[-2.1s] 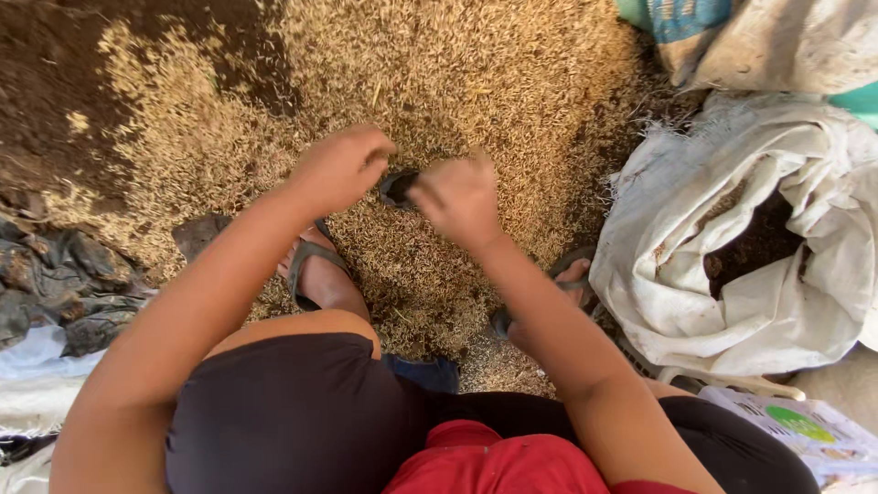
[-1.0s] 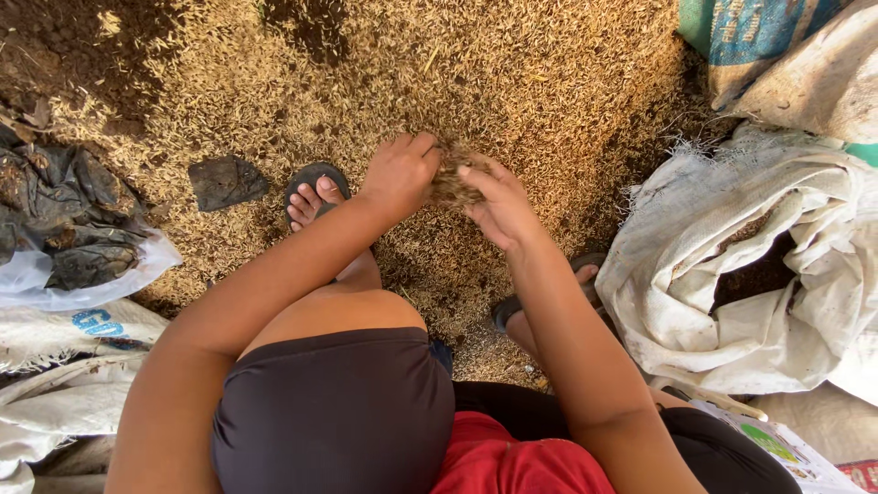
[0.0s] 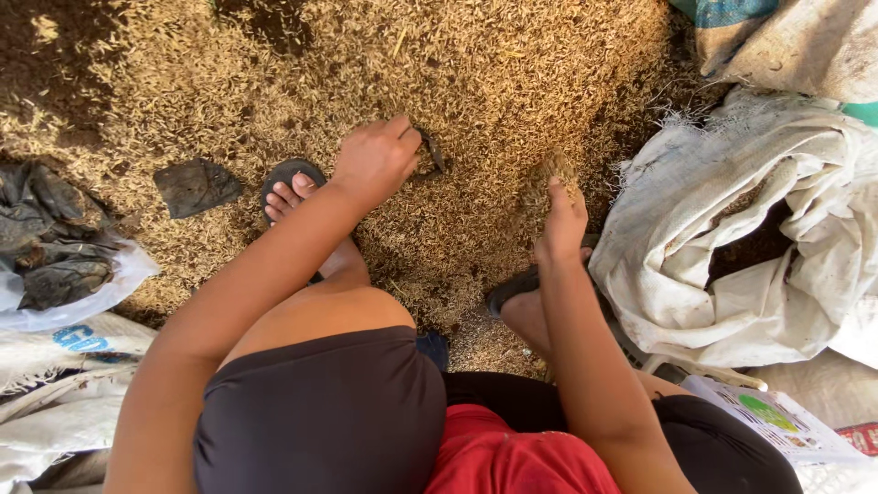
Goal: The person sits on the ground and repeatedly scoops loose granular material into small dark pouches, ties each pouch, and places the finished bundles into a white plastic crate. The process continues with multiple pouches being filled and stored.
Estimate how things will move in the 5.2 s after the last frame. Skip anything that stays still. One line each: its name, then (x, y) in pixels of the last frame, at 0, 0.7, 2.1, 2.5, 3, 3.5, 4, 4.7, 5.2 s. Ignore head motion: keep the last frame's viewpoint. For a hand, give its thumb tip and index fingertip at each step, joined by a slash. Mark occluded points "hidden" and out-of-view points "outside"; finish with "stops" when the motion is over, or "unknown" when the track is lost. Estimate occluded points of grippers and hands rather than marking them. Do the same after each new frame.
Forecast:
small black plastic pouch: (425, 152) (415, 169) (418, 157) (417, 154) (422, 153) (425, 162) (392, 146) (418, 158) (421, 154)
left hand: (407, 157)/(405, 150) (395, 161)/(412, 143) (395, 153)/(398, 139) (403, 146)/(401, 142) (413, 149)/(408, 142) (409, 143)/(404, 135) (367, 125)/(363, 123) (405, 142)/(406, 139) (403, 143)/(402, 137)
right hand: (550, 184)/(546, 181) (430, 195)/(421, 166) (475, 150)/(478, 138) (423, 180)/(417, 154) (424, 174)/(427, 154) (421, 178)/(443, 154) (432, 184)/(426, 163) (431, 173)/(429, 150) (420, 176)/(437, 160)

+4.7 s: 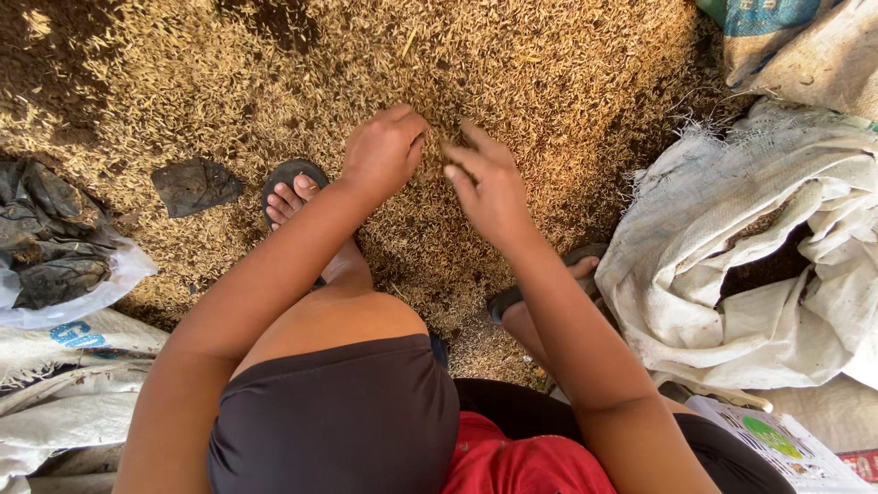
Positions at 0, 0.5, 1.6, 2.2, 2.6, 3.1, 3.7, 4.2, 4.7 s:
small black plastic pouch: (432, 154) (435, 151) (422, 149) (432, 146) (424, 144) (433, 147) (425, 149) (422, 149) (454, 176)
left hand: (420, 136)/(421, 134) (418, 138)/(416, 131) (404, 142)/(404, 128) (427, 133)/(426, 130) (412, 137)/(413, 119) (425, 125)/(425, 126) (409, 140)/(404, 113) (412, 142)/(404, 126) (450, 147)/(443, 85)
right hand: (446, 172)/(445, 147) (434, 174)/(452, 158) (433, 162)/(448, 146) (436, 163)/(441, 143) (436, 164)/(449, 144) (452, 147)/(453, 130) (456, 153)/(450, 139) (435, 152)/(442, 146) (469, 158)/(469, 156)

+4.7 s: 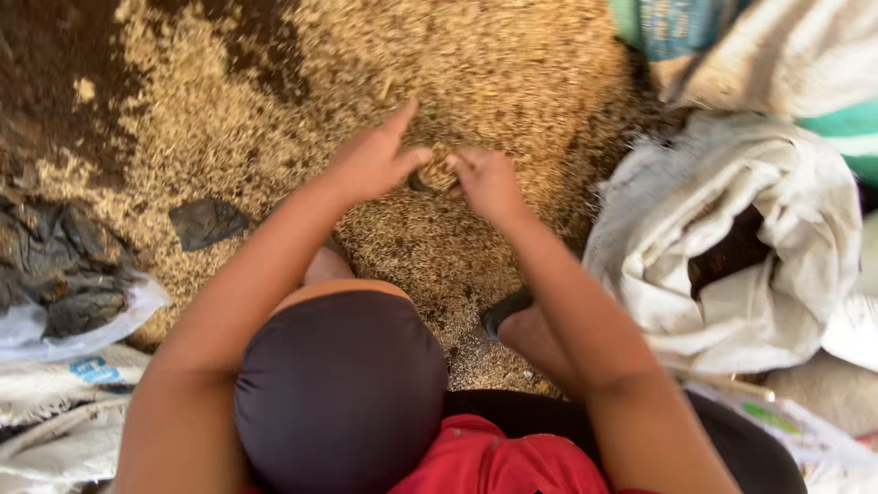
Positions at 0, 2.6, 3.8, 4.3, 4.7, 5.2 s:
small black plastic pouch: (434, 174) outside hidden hidden hidden hidden
small black plastic pouch: (209, 222) (209, 222) (209, 222) (244, 216) (819, 179) outside
left hand: (426, 145)/(415, 97) (668, 249)/(749, 181) (232, 186)/(211, 179) (247, 188)/(227, 184) (576, 29)/outside (766, 299)/outside
right hand: (445, 158)/(445, 159) outside (687, 303)/(705, 298) (673, 316)/(691, 300) (744, 325)/(750, 268) (818, 285)/(803, 303)

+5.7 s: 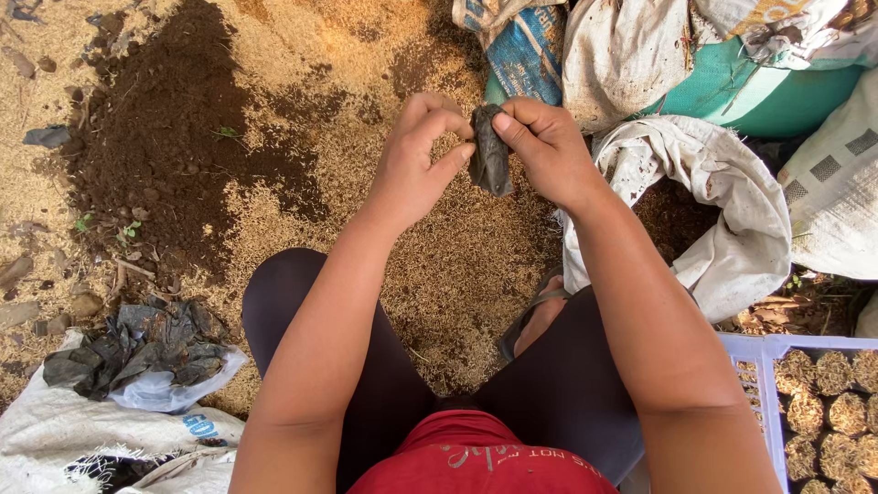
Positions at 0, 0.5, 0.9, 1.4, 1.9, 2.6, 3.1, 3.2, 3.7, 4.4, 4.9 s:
small black plastic pouch: (490, 150) (463, 123) (471, 129) (479, 122) (489, 132) (492, 121) (485, 131) (473, 139) (465, 147) (486, 129) (481, 144)
left hand: (474, 150)/(464, 140) (446, 119)/(454, 123) (448, 124)/(459, 127) (441, 121)/(447, 125) (461, 146)/(456, 138) (456, 132)/(449, 124) (446, 112)/(452, 125) (440, 104)/(446, 120) (433, 130)/(440, 120) (455, 138)/(451, 121) (451, 143)/(453, 143)
right hand: (497, 121)/(497, 139) (495, 157)/(497, 120) (491, 134)/(504, 125) (514, 113)/(519, 117) (494, 141)/(507, 143) (487, 145)/(486, 156) (464, 178)/(481, 168) (462, 193)/(473, 178) (474, 184)/(462, 167) (507, 131)/(494, 148) (475, 172)/(493, 178)

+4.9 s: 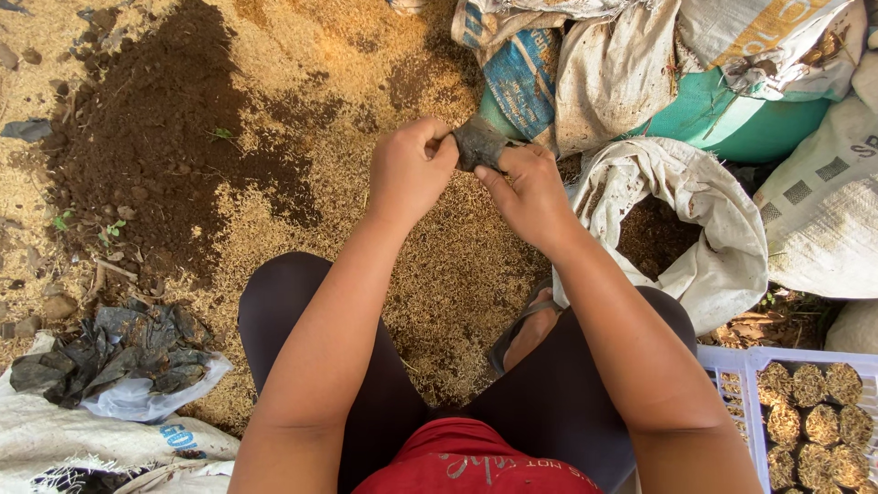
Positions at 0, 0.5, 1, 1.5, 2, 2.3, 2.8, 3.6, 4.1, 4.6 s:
small black plastic pouch: (479, 144) (422, 212) (386, 216) (391, 228) (393, 233) stops
left hand: (449, 143)/(451, 143) (370, 127)/(366, 109) (380, 220)/(382, 214) (383, 235)/(380, 229) (382, 241)/(384, 228) (383, 244)/(384, 232) (383, 246)/(384, 227) (389, 236)/(378, 224) (380, 236)/(379, 229) (381, 239)/(375, 229)
right hand: (475, 171)/(492, 178) (424, 217)/(427, 220) (415, 196)/(426, 185) (436, 236)/(441, 203) (426, 202)/(430, 201) (400, 221)/(410, 222) (401, 217)/(402, 219) (494, 200)/(499, 192) (486, 209)/(493, 206) (397, 223)/(392, 212)

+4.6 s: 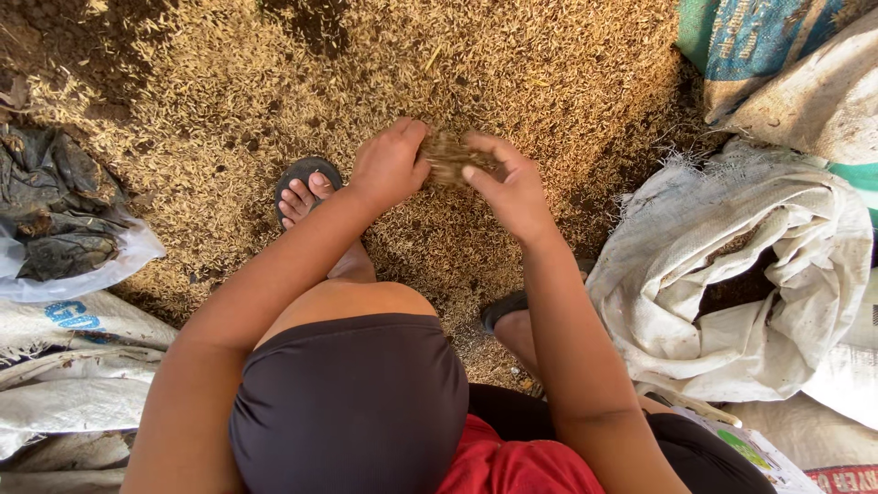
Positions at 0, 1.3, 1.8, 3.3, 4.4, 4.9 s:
left hand: (425, 156)/(423, 135) (409, 185)/(424, 179) (414, 178)/(418, 173) (440, 146)/(438, 144) (433, 148)/(440, 140) (436, 154)/(426, 144)
right hand: (467, 171)/(467, 142) (505, 158)/(508, 140) (443, 201)/(439, 178) (446, 176)/(447, 154) (449, 168)/(449, 148) (442, 183)/(463, 160)

